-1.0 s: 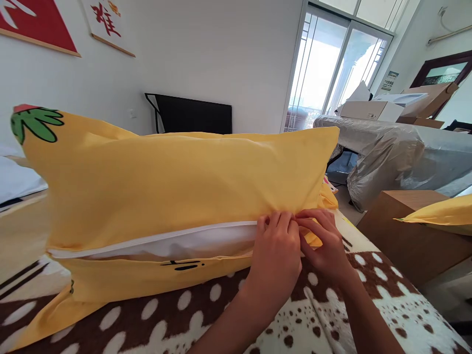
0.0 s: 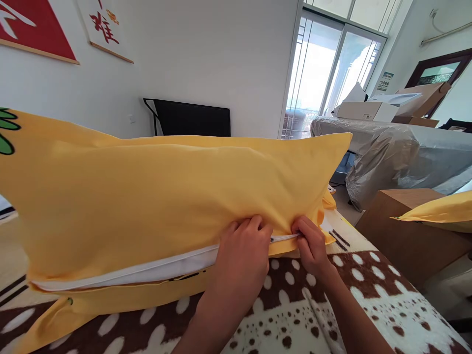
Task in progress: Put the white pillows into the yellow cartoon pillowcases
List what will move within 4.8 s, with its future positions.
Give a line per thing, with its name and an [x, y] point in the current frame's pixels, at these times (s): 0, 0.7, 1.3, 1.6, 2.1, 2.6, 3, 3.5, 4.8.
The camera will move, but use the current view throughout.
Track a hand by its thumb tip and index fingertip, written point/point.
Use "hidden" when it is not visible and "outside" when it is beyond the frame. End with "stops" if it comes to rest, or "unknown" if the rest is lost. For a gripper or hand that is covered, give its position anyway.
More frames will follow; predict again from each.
pillow in yellow cartoon pillowcase: [181, 216] [181, 222] [187, 223] [190, 225] [194, 227] [201, 227] [203, 230] [205, 228] [204, 225]
left hand: [264, 236]/[266, 250] [251, 239]/[259, 241] [218, 261]/[229, 249] [192, 265]/[213, 252] [182, 277]/[209, 259] [208, 271]/[213, 273] [206, 270]/[212, 271] [214, 282]/[222, 283] [204, 282]/[218, 265]
right hand: [301, 236]/[297, 241] [280, 232]/[282, 237] [279, 233]/[280, 235] [280, 234]/[280, 234] [279, 233]/[279, 234] [281, 231]/[280, 233] [279, 234]/[278, 233] [278, 233]/[277, 233] [232, 261]/[232, 271]

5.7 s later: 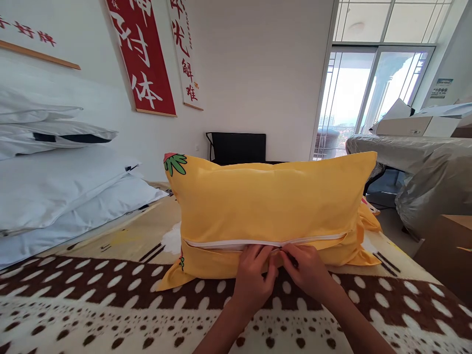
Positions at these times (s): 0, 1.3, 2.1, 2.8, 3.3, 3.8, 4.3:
left hand: [272, 260]/[280, 249] [273, 256]/[281, 251] [246, 255]/[252, 252] [248, 263]/[255, 260] [242, 258]/[245, 258] [217, 253]/[218, 255] [197, 252]/[199, 255]
right hand: [284, 254]/[284, 263] [285, 249]/[279, 250] [286, 247]/[281, 246] stops

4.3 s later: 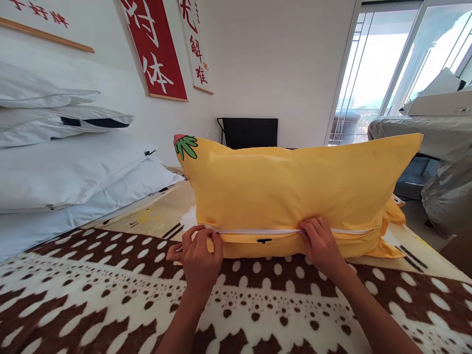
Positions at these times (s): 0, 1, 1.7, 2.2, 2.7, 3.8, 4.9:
pillow in yellow cartoon pillowcase: [289, 203] [290, 202] [289, 203] [290, 202] [287, 203] [283, 214] [272, 239]
left hand: [213, 233]/[214, 236] [202, 230]/[202, 233] [196, 229]/[195, 237] [212, 242]/[214, 225] [234, 246]/[241, 245] [248, 268]/[241, 252] [162, 147]/[169, 153]
right hand: [302, 232]/[297, 232] [303, 231]/[299, 232] [303, 235]/[299, 236] [305, 237]/[304, 242] [294, 255]/[300, 251] [352, 248]/[349, 248] [377, 173]/[381, 188]

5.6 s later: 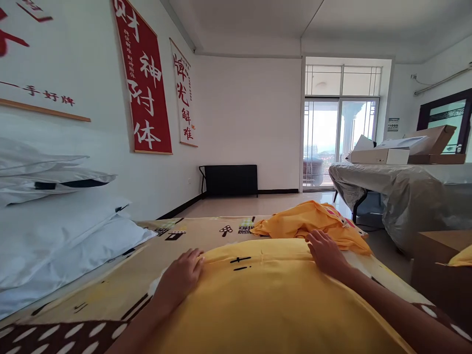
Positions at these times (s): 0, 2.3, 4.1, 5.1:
pillow in yellow cartoon pillowcase: [262, 300] [264, 312] [262, 312] [258, 316]
left hand: [205, 255]/[207, 254] [174, 278]/[178, 270] [261, 250]/[256, 250] unknown
right hand: [309, 242]/[306, 245] [345, 270]/[340, 265] unknown

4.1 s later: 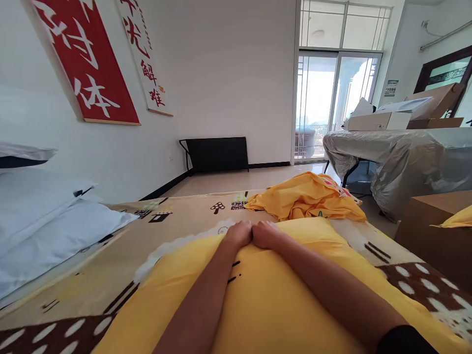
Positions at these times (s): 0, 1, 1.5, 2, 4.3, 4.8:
pillow in yellow cartoon pillowcase: [262, 290] [257, 294] [259, 296] [255, 283] [253, 298] [248, 298]

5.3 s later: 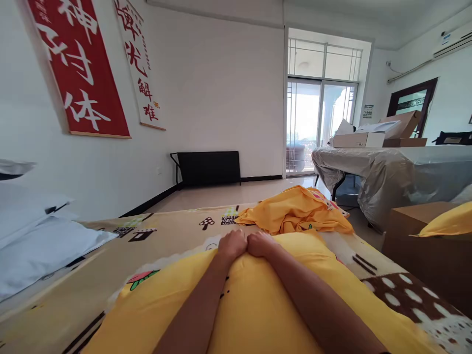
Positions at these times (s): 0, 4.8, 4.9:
pillow in yellow cartoon pillowcase: [247, 295] [265, 326] [264, 331]
left hand: [248, 236]/[243, 238] [149, 292]/[152, 291] [176, 276]/[178, 272]
right hand: [245, 243]/[250, 242] [336, 246]/[334, 244] [317, 236]/[317, 233]

